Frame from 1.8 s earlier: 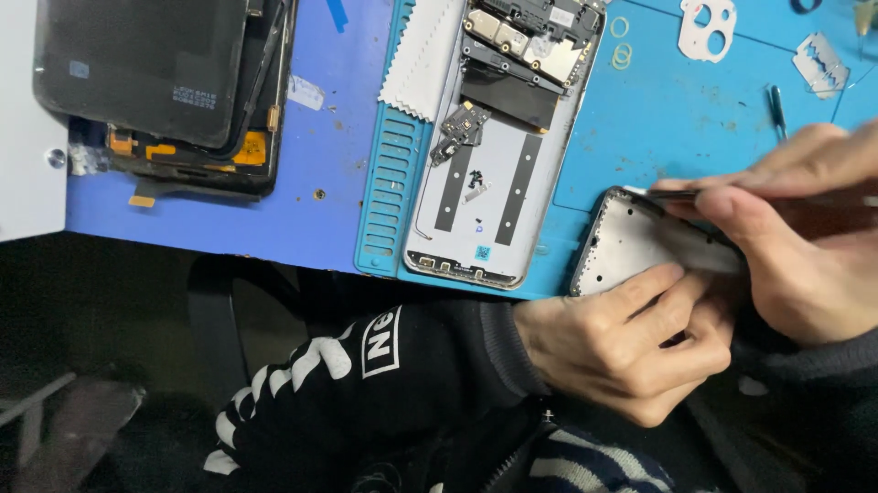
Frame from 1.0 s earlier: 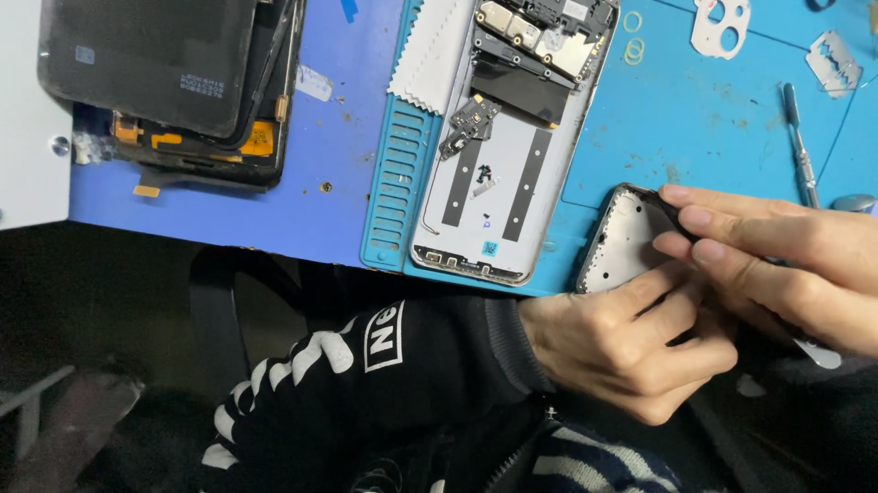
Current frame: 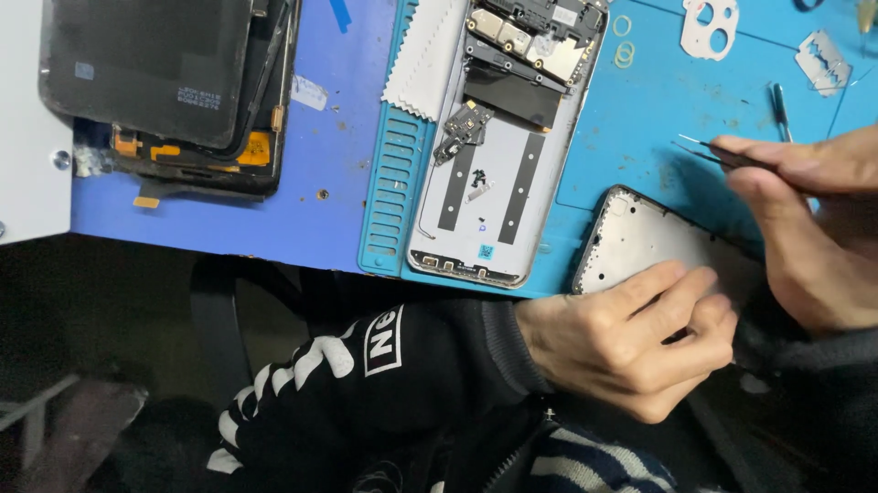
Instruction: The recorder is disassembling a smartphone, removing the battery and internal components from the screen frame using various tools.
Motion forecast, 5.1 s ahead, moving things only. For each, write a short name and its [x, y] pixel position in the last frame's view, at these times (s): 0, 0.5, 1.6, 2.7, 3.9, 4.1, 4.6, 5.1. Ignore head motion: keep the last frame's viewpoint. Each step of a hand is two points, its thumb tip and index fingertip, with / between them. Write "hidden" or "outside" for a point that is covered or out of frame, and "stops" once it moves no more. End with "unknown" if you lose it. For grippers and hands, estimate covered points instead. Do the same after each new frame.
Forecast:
black curved tweezers: [775, 170] [797, 233] [806, 254] [775, 164] stops
silver metal scraper tool: [783, 123] [783, 123] [783, 123] [783, 162] [842, 259] [843, 266] [831, 261] [832, 263]
black-edged phone screen frame: [675, 268] [682, 279] [698, 274] [706, 284] [697, 272] stops
left hand: [695, 350]/[702, 306] [702, 350]/[715, 303] [719, 334]/[734, 292] [724, 334]/[742, 304] [712, 329]/[736, 295] [713, 338]/[733, 296] [720, 344]/[733, 297] [723, 342]/[732, 297]
right hand: [747, 181]/[782, 177] [707, 212]/[756, 167] [720, 232]/[773, 220] [803, 229]/[824, 192] [754, 231]/[815, 226] [751, 236]/[805, 229] [741, 231]/[797, 229] [743, 234]/[797, 232]

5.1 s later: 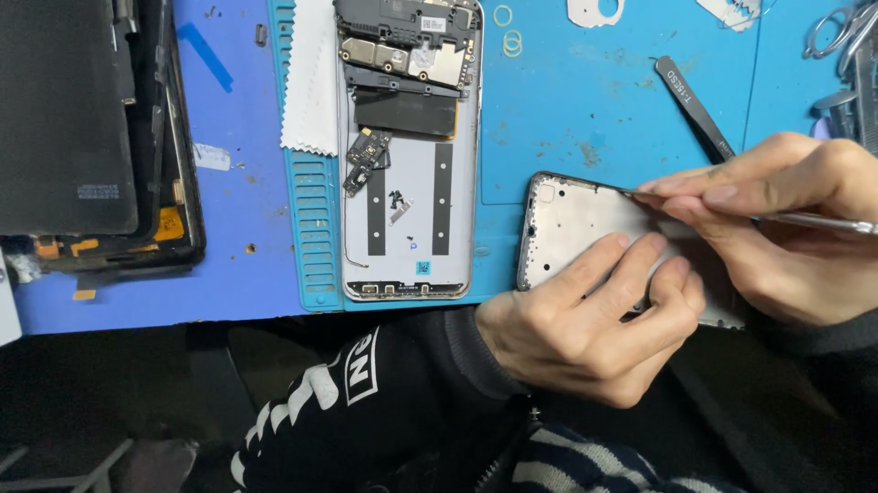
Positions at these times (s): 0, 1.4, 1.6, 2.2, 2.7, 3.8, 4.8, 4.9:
silver metal scraper tool: [772, 215] [831, 188] [801, 226] [800, 266] [864, 157] [757, 235] [747, 228] [753, 235]
left hand: [671, 316]/[672, 269] [661, 294]/[666, 268] [663, 301]/[665, 273] [667, 312]/[670, 275] [668, 302]/[665, 274] [665, 322]/[652, 285] [663, 328]/[644, 291] [660, 324]/[652, 285]
right hand: [687, 198]/[734, 188] [766, 174]/[750, 172] [730, 190]/[743, 189] [696, 207]/[719, 181] [805, 229]/[757, 187] [677, 218]/[699, 208] [663, 205]/[694, 204] [672, 211]/[710, 211]

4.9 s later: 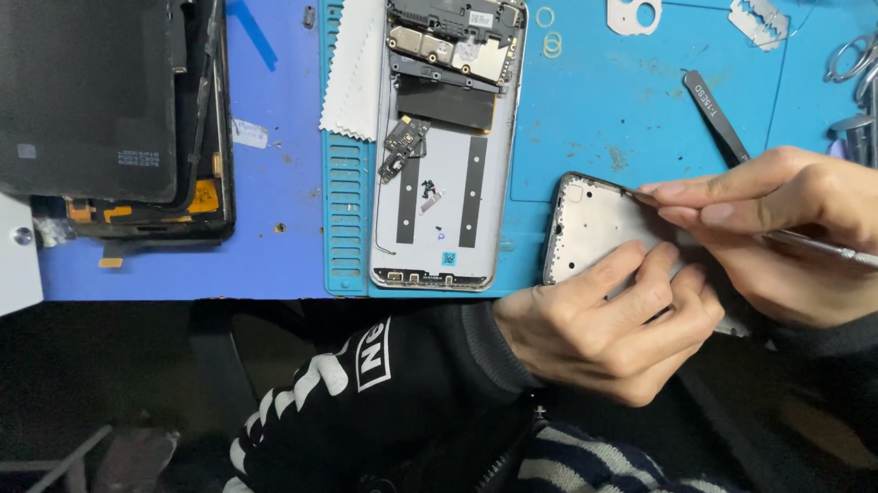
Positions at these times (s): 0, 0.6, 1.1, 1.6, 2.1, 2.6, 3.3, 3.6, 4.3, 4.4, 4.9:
silver metal scraper tool: [771, 234] [778, 234] [769, 229] [772, 235] [774, 236] [779, 238] [760, 231] [756, 215] [748, 207] [754, 214] [741, 213]
left hand: [681, 315]/[675, 277] [681, 318]/[680, 274] [682, 317]/[671, 277] [680, 317]/[672, 276] [680, 320]/[676, 276] [674, 316]/[674, 276] [682, 320]/[667, 281] [669, 319]/[664, 281] [670, 320]/[656, 288] stops
right hand: [692, 209]/[731, 210] [697, 202]/[741, 205] [685, 205]/[727, 206] [693, 208]/[722, 212] [694, 211]/[722, 220] [697, 210]/[725, 220] [687, 202]/[710, 214] [683, 195]/[715, 202] [665, 188]/[694, 200] [668, 190]/[703, 202] [653, 189]/[703, 204]

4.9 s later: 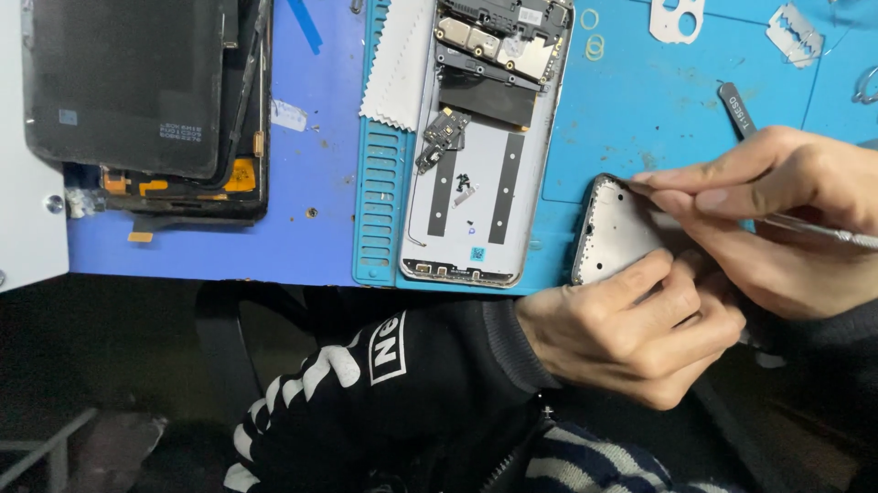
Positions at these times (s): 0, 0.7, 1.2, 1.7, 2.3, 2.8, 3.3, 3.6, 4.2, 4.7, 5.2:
silver metal scraper tool: [766, 218] [760, 220] [773, 232] [775, 228] [777, 225] [774, 227] [740, 236] [742, 247] [749, 241] [740, 253] [723, 242]
black-edged phone screen frame: [669, 260] [666, 260] [665, 260] [664, 262] [665, 261] [665, 264] [661, 264] [660, 263] [655, 265] stops
left hand: [693, 325]/[679, 292] [697, 323]/[675, 293] [694, 326]/[681, 286] [693, 326]/[680, 289] [694, 329]/[682, 286] [694, 329]/[680, 290] [689, 328]/[677, 290] [689, 327]/[670, 299] [685, 334]/[684, 288] [679, 328]/[668, 297] [676, 336]/[680, 294]
right hand: [678, 192]/[728, 208] [676, 197]/[685, 210] [678, 202]/[706, 214] [680, 195]/[693, 211] [680, 198]/[685, 212] [679, 197]/[714, 210] [659, 201]/[687, 221] [650, 220]/[682, 218] [670, 215]/[699, 225] [657, 233]/[681, 227] [676, 254]/[697, 249]

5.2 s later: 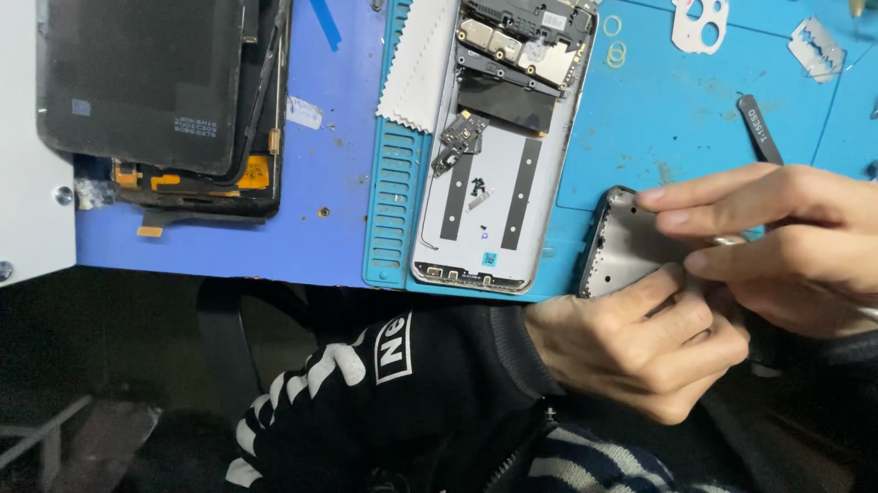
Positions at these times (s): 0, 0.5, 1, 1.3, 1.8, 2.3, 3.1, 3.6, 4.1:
silver metal scraper tool: [748, 249] [803, 274] [828, 236] [868, 212] [821, 291] [806, 280] [876, 311] outside [827, 224]
black-edged phone screen frame: [674, 271] [687, 277] [689, 272] [693, 274] [699, 269] [696, 271] [705, 275] [711, 273] [715, 280]
left hand: [695, 342]/[702, 301] [711, 343]/[705, 296] [714, 332]/[713, 287] [714, 330]/[712, 287] [729, 324]/[736, 289] [715, 334]/[722, 290] [731, 333]/[732, 293] [728, 325]/[739, 295] [733, 328]/[742, 298]
right hand: [697, 260]/[721, 256] [733, 221]/[735, 223] [725, 209]/[721, 195] [796, 204]/[760, 196] [737, 242]/[756, 247] [727, 256]/[741, 231] [795, 242]/[815, 264] outside/[843, 216] [756, 216]/[770, 183]

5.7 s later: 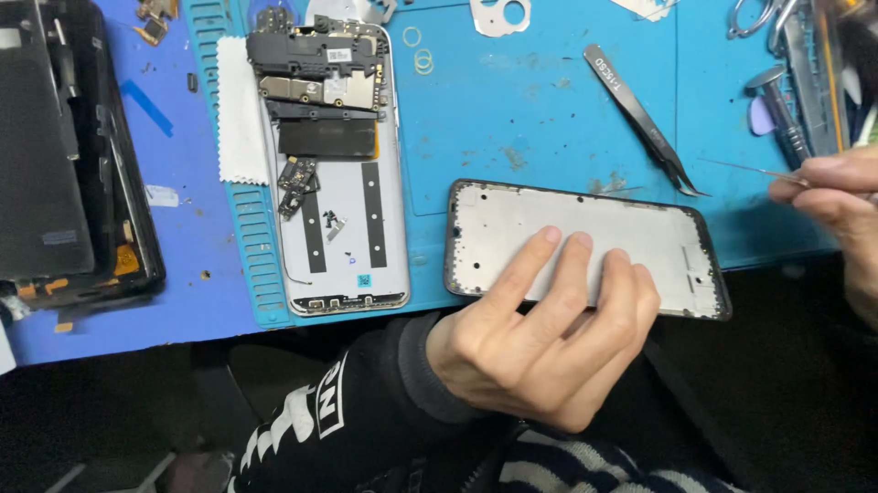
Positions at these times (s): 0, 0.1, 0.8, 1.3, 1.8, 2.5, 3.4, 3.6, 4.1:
silver metal scraper tool: [816, 183] [830, 208] [776, 268] [754, 254] [752, 251] [757, 237] [749, 224] [814, 215] [759, 195]
black-edged phone screen frame: [587, 249] [590, 249] [572, 251] [570, 251] [573, 255] stops
left hand: [609, 298]/[624, 261] [619, 306]/[626, 266] [596, 284]/[609, 268] [597, 284]/[609, 271] [600, 289]/[609, 277] [606, 297]/[605, 277] [591, 297]/[601, 274] [591, 299]/[595, 278] [587, 304]/[591, 280]
right hand: [825, 190]/[815, 178] [798, 194]/[797, 205] [709, 239]/[701, 243] [695, 233]/[712, 229] [686, 233]/[657, 227] [699, 229]/[656, 234] [667, 210]/[701, 202] [720, 198]/[732, 188] [674, 192]/[701, 178]

